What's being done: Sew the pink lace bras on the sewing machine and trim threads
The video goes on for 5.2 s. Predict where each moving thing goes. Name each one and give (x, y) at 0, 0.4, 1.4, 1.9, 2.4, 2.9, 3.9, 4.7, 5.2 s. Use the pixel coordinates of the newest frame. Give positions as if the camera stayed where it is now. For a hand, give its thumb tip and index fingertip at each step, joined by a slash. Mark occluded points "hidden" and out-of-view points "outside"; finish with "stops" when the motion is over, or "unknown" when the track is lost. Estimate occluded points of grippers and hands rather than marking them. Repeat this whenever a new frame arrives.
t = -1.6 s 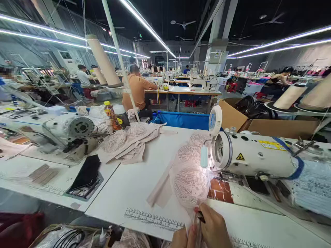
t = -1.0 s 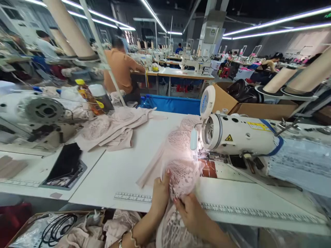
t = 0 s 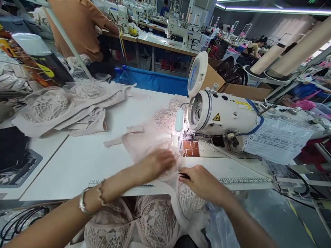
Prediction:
pink lace bra: (173, 176) (190, 169) (187, 170) (187, 170) (189, 170) (187, 169) (182, 164) (184, 156) (186, 152)
thread snips with black blades: (185, 176) (191, 147) (185, 150) (184, 152) (185, 152) (187, 153) (192, 170) (190, 154) (191, 152)
left hand: (164, 160)/(170, 156) (185, 156)/(189, 155) (184, 157)/(183, 150) (184, 156)/(185, 144) (183, 154)/(184, 142) (171, 159)/(182, 155) (179, 159)/(186, 152) (182, 162)/(184, 149) (181, 157)/(184, 147)
right hand: (183, 178)/(187, 185) (192, 148)/(190, 145) (187, 146)/(184, 145) (187, 149)/(183, 142) (189, 149)/(183, 141) (190, 151)/(184, 144) (189, 161)/(193, 168) (195, 155)/(185, 143) unknown

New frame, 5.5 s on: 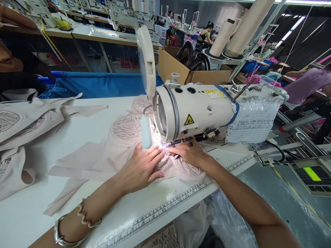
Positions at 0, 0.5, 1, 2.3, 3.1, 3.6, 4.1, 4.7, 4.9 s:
pink lace bra: (168, 163) (170, 165) (169, 162) (168, 154) stops
pink lace bra: (133, 118) (133, 118) (133, 118) hidden (66, 134) (45, 133) hidden hidden hidden
thread snips with black blades: (176, 156) (184, 165) (178, 157) (172, 192) (120, 143) (121, 150) (144, 213) outside outside
right hand: (177, 150)/(168, 151) (189, 161)/(171, 156) (184, 155)/(167, 150) (171, 183)/(165, 186) (122, 129)/(121, 135) (119, 132)/(122, 146) (128, 227)/(147, 225) outside outside

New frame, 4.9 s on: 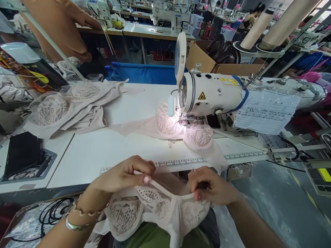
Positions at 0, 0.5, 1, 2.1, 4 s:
pink lace bra: (173, 209) (173, 210) (172, 209) (171, 203) (137, 191)
thread snips with black blades: (204, 186) (200, 163) (201, 165) (200, 162) (211, 144)
left hand: (152, 181)/(138, 196) (150, 165)/(146, 176) (151, 164)/(144, 176) (152, 160)/(146, 168) (102, 134)/(84, 142)
right hand: (192, 195)/(198, 201) (197, 166)/(201, 175) (197, 170)/(202, 177) (191, 163)/(199, 171) (195, 146)/(201, 156)

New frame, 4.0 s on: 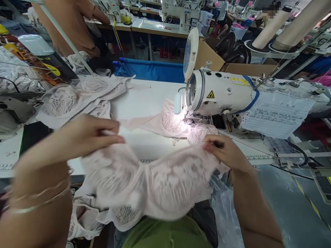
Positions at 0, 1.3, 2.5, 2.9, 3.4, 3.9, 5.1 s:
pink lace bra: (145, 183) (154, 159) stops
thread snips with black blades: (217, 144) (168, 166) (167, 163) (171, 173) stops
left hand: (111, 127)/(95, 133) (143, 164)/(150, 156) (144, 163)/(151, 151) (145, 163)/(150, 152) (144, 164)/(150, 152) (144, 163)/(150, 152) (143, 163)/(147, 150)
right hand: (201, 144)/(206, 155) (171, 156)/(160, 151) (174, 155)/(160, 144) (169, 162)/(160, 160) (168, 161)/(159, 157) stops

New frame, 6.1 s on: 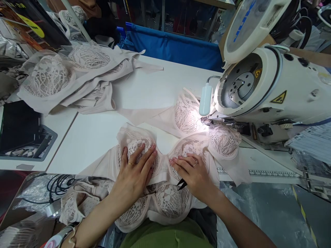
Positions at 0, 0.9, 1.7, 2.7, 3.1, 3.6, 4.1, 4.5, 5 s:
pink lace bra: (163, 164) (188, 222) (202, 206) (207, 209) (207, 203) (228, 230) (230, 223) (238, 228) (236, 229)
thread snips with black blades: (182, 184) (242, 231) (222, 207) (276, 215) (264, 203) (297, 230) (279, 227) (289, 221) (286, 223)
left hand: (149, 166)/(157, 152) (175, 211)/(183, 189) (201, 195)/(201, 196) (184, 181)/(180, 180) (189, 180)/(182, 178) (231, 231)/(235, 198) (240, 205)/(237, 216) (248, 210)/(242, 220) (251, 211)/(244, 204)
right hand: (180, 168)/(170, 162) (211, 217)/(229, 232) (229, 190)/(215, 183) (251, 200)/(252, 207) (244, 189)/(242, 186) (264, 226)/(272, 237) (249, 217)/(250, 206) (265, 210)/(264, 214) (257, 210)/(264, 208)

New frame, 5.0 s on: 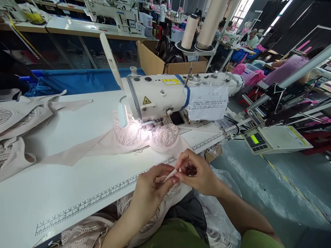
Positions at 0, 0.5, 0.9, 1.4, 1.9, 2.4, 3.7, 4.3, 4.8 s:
pink lace bra: (165, 196) (165, 196) (164, 195) (164, 192) (173, 189) (167, 186) (146, 213) (146, 199) (146, 199)
thread snips with black blades: (190, 170) (177, 169) (184, 167) (199, 163) (223, 165) (219, 151) (158, 180) (166, 129) hidden
left hand: (175, 177)/(175, 174) (175, 172)/(176, 176) (174, 174)/(174, 178) (162, 177)/(161, 179) (167, 191)/(169, 190) (154, 185)/(149, 190) (114, 221)/(118, 226) (141, 146)/(149, 143) (136, 143)/(145, 140)
right hand: (174, 174)/(179, 169) (177, 166)/(174, 172) (171, 170)/(176, 165) (185, 159)/(188, 165) (205, 156)/(205, 161) (205, 148)/(205, 151) (164, 179)/(163, 184) (159, 129)/(160, 127) unknown

